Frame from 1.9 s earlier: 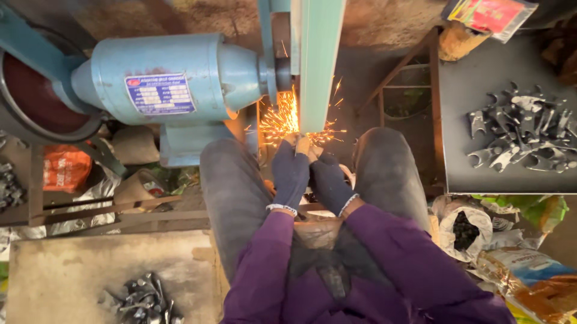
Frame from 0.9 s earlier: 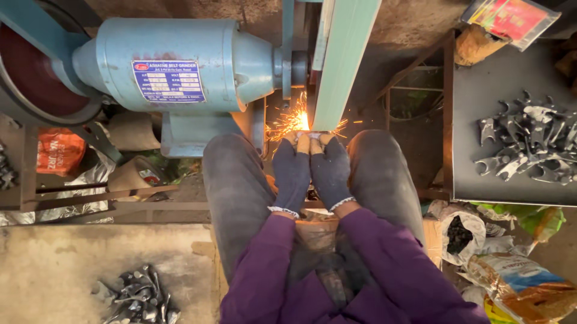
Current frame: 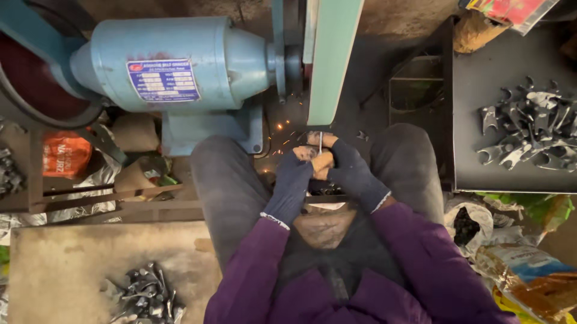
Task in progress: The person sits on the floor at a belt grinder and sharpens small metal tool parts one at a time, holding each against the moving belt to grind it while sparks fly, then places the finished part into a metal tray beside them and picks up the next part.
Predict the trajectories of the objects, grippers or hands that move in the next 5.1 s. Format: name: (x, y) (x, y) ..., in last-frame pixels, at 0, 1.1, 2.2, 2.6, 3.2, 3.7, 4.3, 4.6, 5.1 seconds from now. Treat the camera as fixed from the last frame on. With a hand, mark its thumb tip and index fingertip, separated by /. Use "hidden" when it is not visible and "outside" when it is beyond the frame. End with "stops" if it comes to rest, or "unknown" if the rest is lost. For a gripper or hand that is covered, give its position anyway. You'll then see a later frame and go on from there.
forked metal part: (320, 146) (318, 137) (312, 136) hidden hidden hidden hidden hidden hidden
forked metal part: hidden hidden hidden (492, 103) (310, 165) (337, 126) (318, 132) (317, 129) (311, 135)
left hand: (318, 153)/(318, 152) (308, 141)/(323, 145) (314, 143)/(314, 140) (343, 167)/(330, 159) (300, 151)/(309, 154) (327, 135)/(331, 131) (311, 136)/(312, 129) (306, 130)/(308, 127) (297, 140)/(303, 139)
right hand: (313, 170)/(312, 137) (315, 150)/(308, 134) (327, 142)/(326, 135) (475, 109)/(481, 100) (318, 168)/(318, 157) (341, 132)/(341, 125) (325, 140)/(321, 139) (320, 135)/(324, 134) (313, 140)/(318, 136)

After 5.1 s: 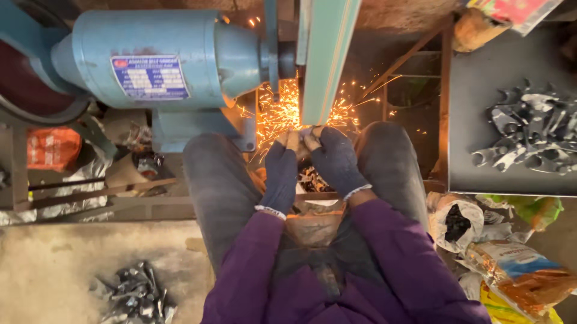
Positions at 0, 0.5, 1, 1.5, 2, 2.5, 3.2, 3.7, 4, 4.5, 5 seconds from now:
forked metal part: (305, 133) (327, 131) (308, 133) (321, 131) (296, 127) (301, 140) (310, 133) (314, 154) (314, 137) (315, 138) (310, 134)
left hand: (291, 138)/(297, 137) (327, 128)/(333, 136) (305, 129)/(305, 132) (314, 133)/(314, 128) (289, 129)/(290, 127) (293, 137)/(299, 137) (299, 136)/(309, 134) (303, 147)/(314, 151) (301, 144)/(316, 142) (308, 141)/(313, 142) (306, 142)/(306, 137)
right hand: (306, 139)/(311, 135) (334, 136)/(329, 147) (306, 150)/(301, 143) (339, 128)/(334, 127) (301, 136)/(303, 133) (308, 142)/(308, 134) (308, 144)/(298, 130) (303, 172)/(304, 139) (309, 146)/(302, 133) (318, 150)/(314, 134) (323, 143)/(322, 134)

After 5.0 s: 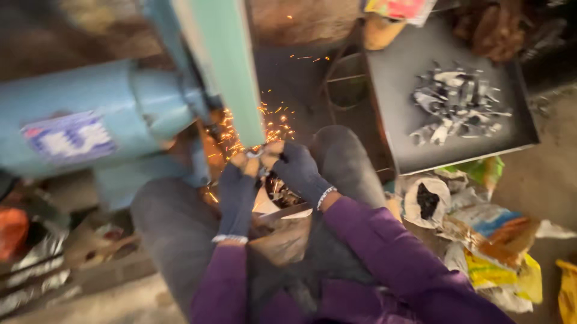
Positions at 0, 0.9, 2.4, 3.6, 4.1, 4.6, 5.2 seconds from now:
forked metal part: hidden hidden (275, 133) (260, 168) (270, 146) (261, 149) (256, 148)
left hand: (256, 162)/(255, 158) (296, 183)/(283, 172) (277, 149)/(276, 147) (246, 161)/(250, 160) (269, 150)/(272, 151) (258, 150)/(265, 153) (249, 152)/(251, 151)
right hand: (271, 159)/(269, 151) (431, 82)/(435, 73) (281, 132)/(279, 116) (265, 174)/(264, 163) (278, 157)/(273, 164) (271, 154)/(268, 152) (261, 154)/(263, 151)

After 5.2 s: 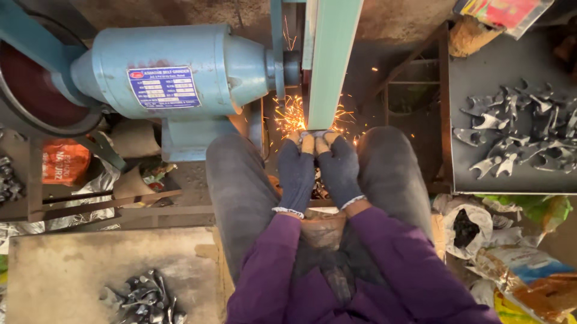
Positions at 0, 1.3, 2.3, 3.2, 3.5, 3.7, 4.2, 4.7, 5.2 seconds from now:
forked metal part: (316, 133) (320, 143) (317, 142) (316, 135) (321, 161) hidden hidden hidden hidden
forked metal part: (470, 137) (470, 137) (470, 137) (470, 137) (470, 137) (469, 127) (315, 159) (335, 133) (330, 133)
left hand: (308, 136)/(310, 135) (305, 146)/(315, 149) (307, 145)/(320, 146) (313, 141)/(312, 139) (331, 162)/(321, 153) (337, 170)/(323, 160) (304, 154)/(311, 155) (323, 140)/(329, 136) (323, 142)/(322, 136)
right hand: (320, 140)/(321, 138) (315, 155)/(307, 139) (315, 143)/(305, 140) (322, 141)/(322, 132) (416, 135)/(425, 115) (463, 138)/(465, 118) (320, 160)/(327, 152) (336, 140)/(336, 135) (336, 139)/(335, 132)

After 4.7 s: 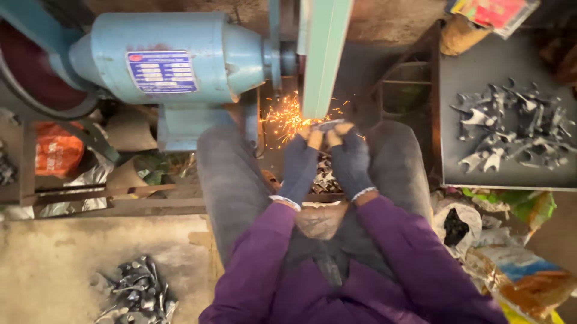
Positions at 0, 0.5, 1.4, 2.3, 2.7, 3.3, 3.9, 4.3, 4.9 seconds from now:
forked metal part: (328, 124) (323, 123) (299, 128) (310, 124) (314, 126) (315, 124) (314, 135) (308, 123) (300, 126)
left hand: (317, 131)/(323, 127) (317, 133)/(316, 127) (292, 134)/(297, 138) (309, 129)/(309, 130) (308, 129)/(311, 129) (310, 128)/(310, 126) (303, 148)/(293, 127) (298, 125)/(300, 124) (288, 132)/(295, 133)
right hand: (330, 132)/(330, 127) (330, 131)/(329, 124) (304, 133)/(308, 130) (311, 150)/(308, 155) (318, 139)/(314, 139) (320, 133)/(319, 131) (318, 146)/(317, 136) (311, 132)/(310, 130) (302, 133)/(302, 131)

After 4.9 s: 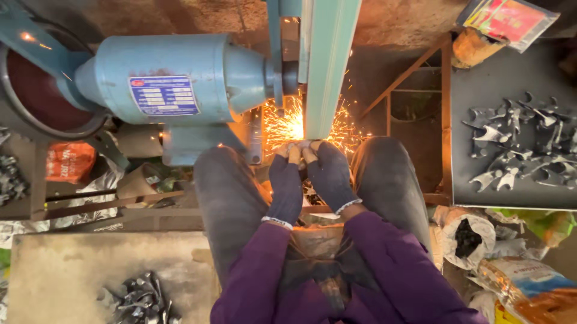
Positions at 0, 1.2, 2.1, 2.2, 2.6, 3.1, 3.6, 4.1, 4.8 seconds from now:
forked metal part: (304, 145) (318, 164) (319, 154) (320, 152) (316, 144) hidden hidden hidden hidden
forked metal part: (491, 135) (491, 135) (491, 135) (491, 135) (491, 135) (491, 133) (305, 178) (331, 142) (315, 141)
left hand: (292, 148)/(300, 148) (313, 164)/(313, 165) (310, 151)/(320, 153) (313, 153)/(318, 156) (310, 151)/(310, 148) (340, 176)/(325, 164) (297, 159)/(305, 160) (324, 148)/(330, 146) (306, 141)/(311, 143)
right hand: (306, 150)/(306, 148) (311, 188)/(314, 150) (314, 163)/(312, 150) (322, 165)/(320, 150) (322, 151)/(321, 147) (485, 135)/(490, 123) (313, 189)/(318, 175) (335, 150)/(336, 146) (317, 150)/(317, 155)

